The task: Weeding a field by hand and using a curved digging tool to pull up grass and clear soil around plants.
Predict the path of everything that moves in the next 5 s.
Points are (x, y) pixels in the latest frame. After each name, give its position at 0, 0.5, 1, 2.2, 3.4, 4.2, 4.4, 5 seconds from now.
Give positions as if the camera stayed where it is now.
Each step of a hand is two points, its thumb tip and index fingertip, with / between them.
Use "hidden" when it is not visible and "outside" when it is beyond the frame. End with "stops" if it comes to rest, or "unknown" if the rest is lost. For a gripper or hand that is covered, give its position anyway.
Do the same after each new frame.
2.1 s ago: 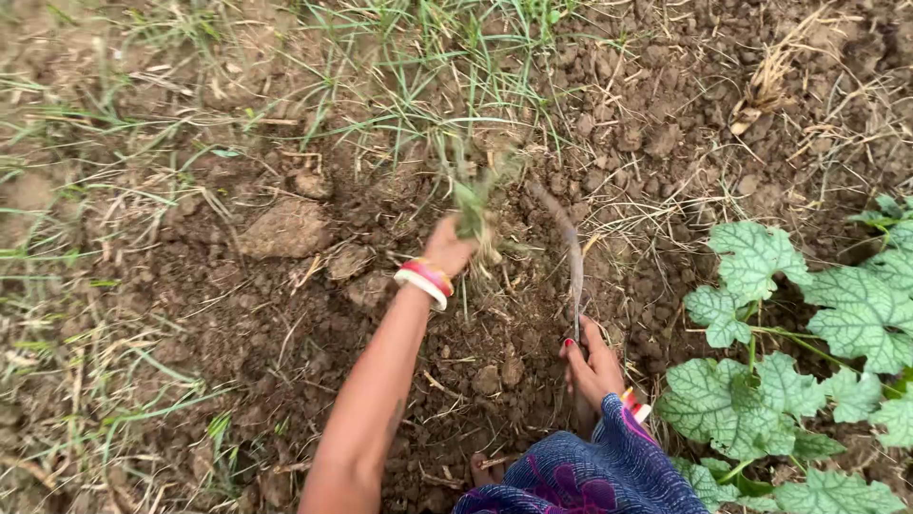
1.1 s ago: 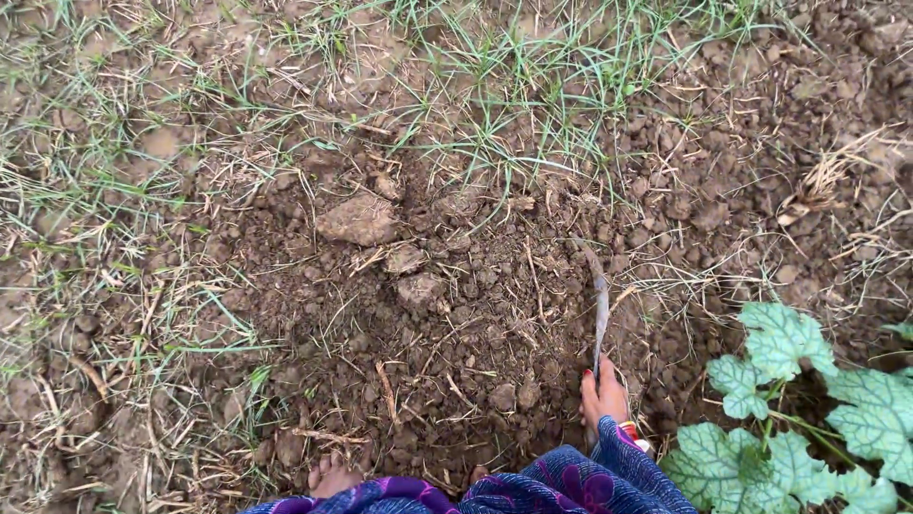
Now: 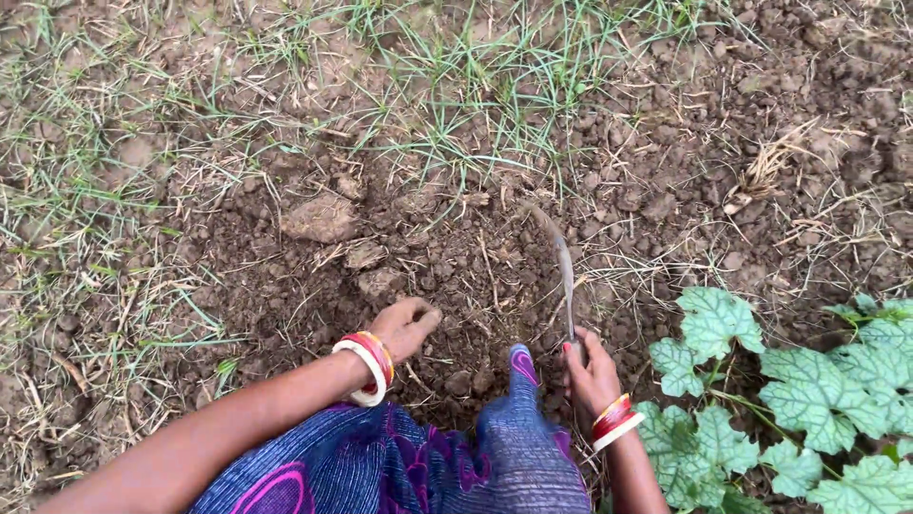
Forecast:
curved sickle with wooden handle: (569, 308) (552, 305) (483, 270) (472, 257) (560, 252) (526, 307) (521, 297) (528, 305)
left hand: (437, 315)/(431, 315) (458, 226)/(460, 228) (410, 123)/(437, 130) (432, 174)/(441, 183) (456, 182)/(447, 182) (494, 183)/(511, 183) (500, 185)/(504, 185) (510, 184)/(512, 178)
right hand: (564, 348)/(569, 331) (548, 349)/(556, 324) (480, 319)/(486, 315) (466, 299)/(475, 292) (546, 270)/(542, 256) (515, 325)/(546, 293) (515, 312)/(548, 278) (508, 317)/(517, 308)

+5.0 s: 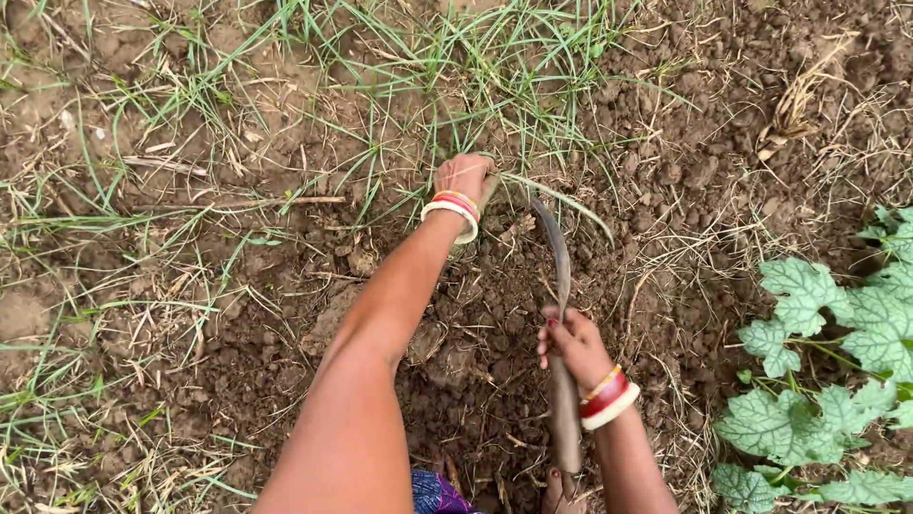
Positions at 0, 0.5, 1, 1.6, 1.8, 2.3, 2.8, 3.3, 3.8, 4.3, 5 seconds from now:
curved sickle with wooden handle: (562, 300) (552, 309) (537, 270) (531, 262) (531, 260) (562, 303) (571, 289) (514, 317) (472, 295) (500, 320) (505, 292)
bunch of long green grass blades: (499, 176) (506, 162) (499, 161) (508, 167) (501, 164) (476, 144) (354, 81) (407, 177) (422, 182) (426, 193) (413, 154)
left hand: (494, 180)/(492, 172) (496, 177)/(490, 166) (499, 176)/(493, 167) (502, 182)/(492, 178) (500, 178)/(485, 180) (503, 169)/(486, 163) (368, 92)/(375, 84) (399, 209)/(393, 178) (415, 200)/(404, 188) (416, 211)/(404, 199) (407, 184)/(400, 159)
right hand: (550, 320)/(549, 305) (546, 337)/(555, 295) (525, 290)/(527, 301) (518, 279)/(517, 289) (523, 277)/(520, 287) (548, 340)/(549, 326) (561, 345)/(555, 322) (511, 352)/(519, 359) (468, 317)/(481, 322) (505, 354)/(509, 361) (498, 323)/(512, 335)

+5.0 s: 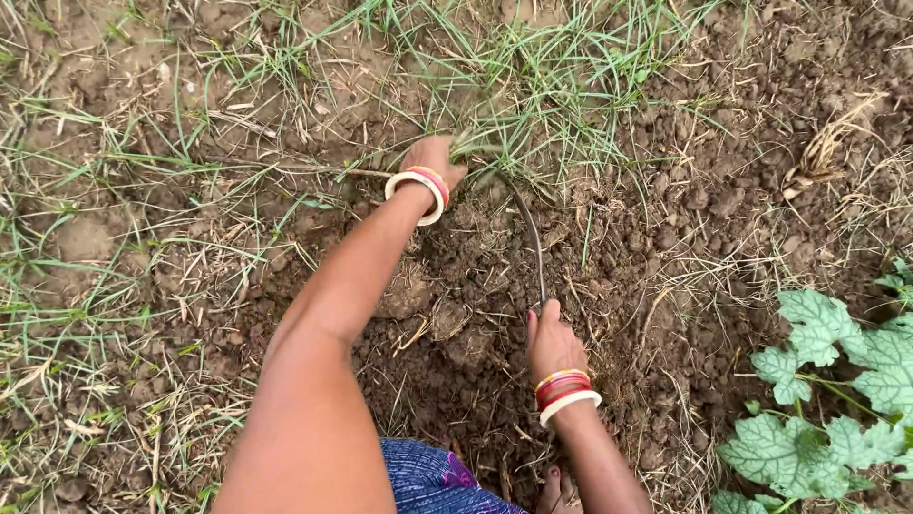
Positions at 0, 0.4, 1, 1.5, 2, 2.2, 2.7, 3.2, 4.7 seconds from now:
curved sickle with wooden handle: (542, 283) (525, 258) (566, 302) (549, 286) (543, 282) (551, 313) (558, 320) (591, 303) (547, 286)
bunch of long green grass blades: (474, 143) (486, 139) (475, 121) (512, 151) (516, 144) (506, 140) (482, 105) (499, 137) (517, 150)
left hand: (464, 170)/(460, 147) (467, 160)/(458, 153) (469, 149)/(471, 146) (500, 178)/(486, 161) (506, 170)/(493, 162) (494, 171)/(479, 164) (478, 136)/(477, 128) (475, 163)/(472, 148) (487, 171)/(486, 166)
right hand: (532, 311)/(544, 324) (519, 282)/(534, 293) (553, 332)/(564, 347) (539, 315)/(547, 328) (535, 305)/(538, 316) (553, 347)/(555, 360) (552, 357)/(559, 361) (575, 341)/(589, 347) (541, 313)/(542, 318)

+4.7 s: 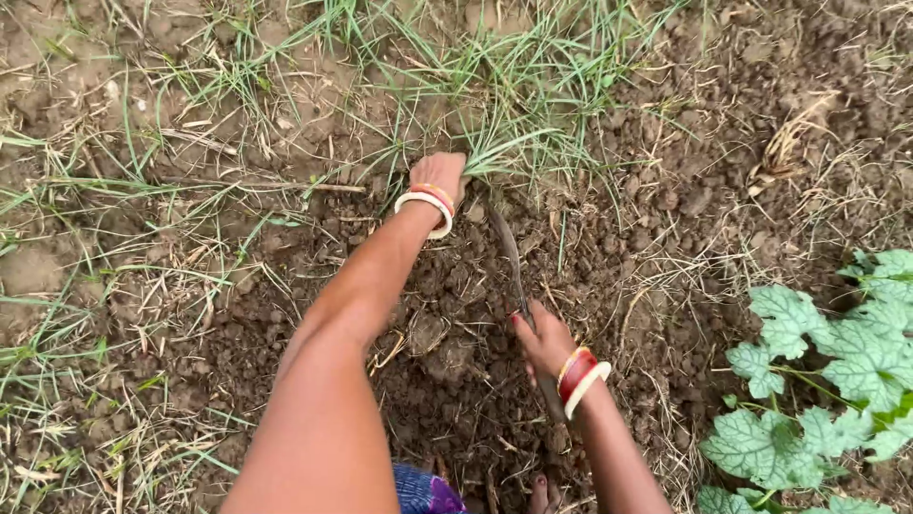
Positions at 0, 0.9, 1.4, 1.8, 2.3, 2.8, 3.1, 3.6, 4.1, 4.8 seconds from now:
curved sickle with wooden handle: (519, 288) (535, 271) (521, 247) (508, 249) (561, 288) (503, 281) (492, 272) (489, 270) (526, 288) (483, 253)
bunch of long green grass blades: (485, 153) (458, 115) (472, 129) (476, 127) (438, 128) (399, 132) (410, 136) (416, 141) (384, 126) (401, 115)
left hand: (457, 174)/(455, 169) (446, 147)/(435, 140) (449, 158)/(444, 147) (448, 157)/(441, 147) (426, 162)/(416, 153) (391, 178)/(375, 167) (408, 180)/(383, 159) (387, 176)/(388, 166) (390, 162)/(396, 146) (395, 152)/(374, 115)
right hand: (514, 316)/(515, 321) (528, 303)/(535, 314) (517, 279)/(523, 286) (502, 273)/(511, 282) (551, 325)/(563, 336) (497, 314)/(514, 320) (485, 304)/(499, 316) (486, 298)/(490, 308) (525, 322)/(524, 333) (476, 282)/(493, 289)

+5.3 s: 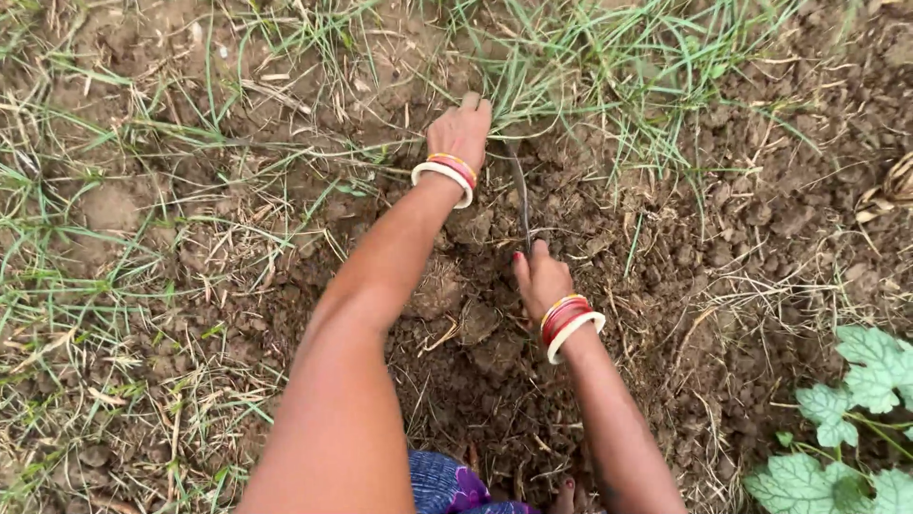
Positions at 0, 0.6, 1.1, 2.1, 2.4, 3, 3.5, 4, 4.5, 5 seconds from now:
curved sickle with wooden handle: (525, 228) (558, 297) (573, 247) (560, 223) (603, 289) (524, 276) (462, 247) (457, 257) (523, 262) (453, 255)
bunch of long green grass blades: (508, 109) (510, 159) (494, 86) (507, 91) (507, 95) (346, 81) (372, 115) (383, 125) (367, 102) (319, 122)
left hand: (474, 126)/(478, 114) (490, 153)/(490, 160) (479, 127)/(471, 118) (475, 137)/(473, 131) (501, 133)/(495, 117) (334, 118)/(320, 113) (382, 160)/(354, 142) (382, 158)/(362, 154) (395, 140)/(388, 98) (315, 156)/(303, 149)
right hand: (516, 255)/(530, 267) (554, 331)/(553, 346) (562, 278)/(572, 292) (556, 248)/(570, 251) (589, 335)/(587, 334) (526, 316)/(535, 326) (463, 276)/(482, 286) (461, 289)/(471, 296) (517, 300)/(524, 314) (449, 282)/(468, 284)

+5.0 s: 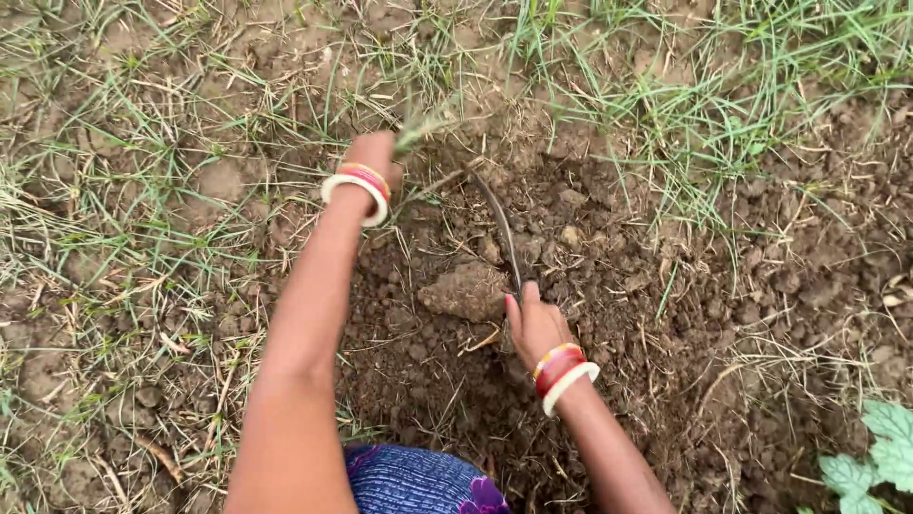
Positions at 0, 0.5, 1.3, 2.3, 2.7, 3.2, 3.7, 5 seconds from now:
curved sickle with wooden handle: (515, 271) (507, 245) (535, 283) (535, 265) (512, 271) (510, 278) (486, 260) (599, 302)
bunch of long green grass blades: (414, 134) (441, 125) (437, 131) (418, 154) (439, 157) (432, 165) (450, 166) (520, 99)
left hand: (404, 163)/(394, 156) (432, 157)/(414, 147) (432, 159)/(421, 156) (393, 184)/(384, 169) (409, 184)/(400, 175) (420, 192)/(405, 180) (424, 197)/(416, 184) (505, 123)/(505, 104)
right hand: (507, 295)/(524, 301) (503, 276)/(516, 287) (529, 315)/(532, 320) (535, 297)/(549, 306) (512, 302)/(523, 310) (511, 309)/(525, 318) (487, 284)/(497, 290) (589, 333)/(598, 329)

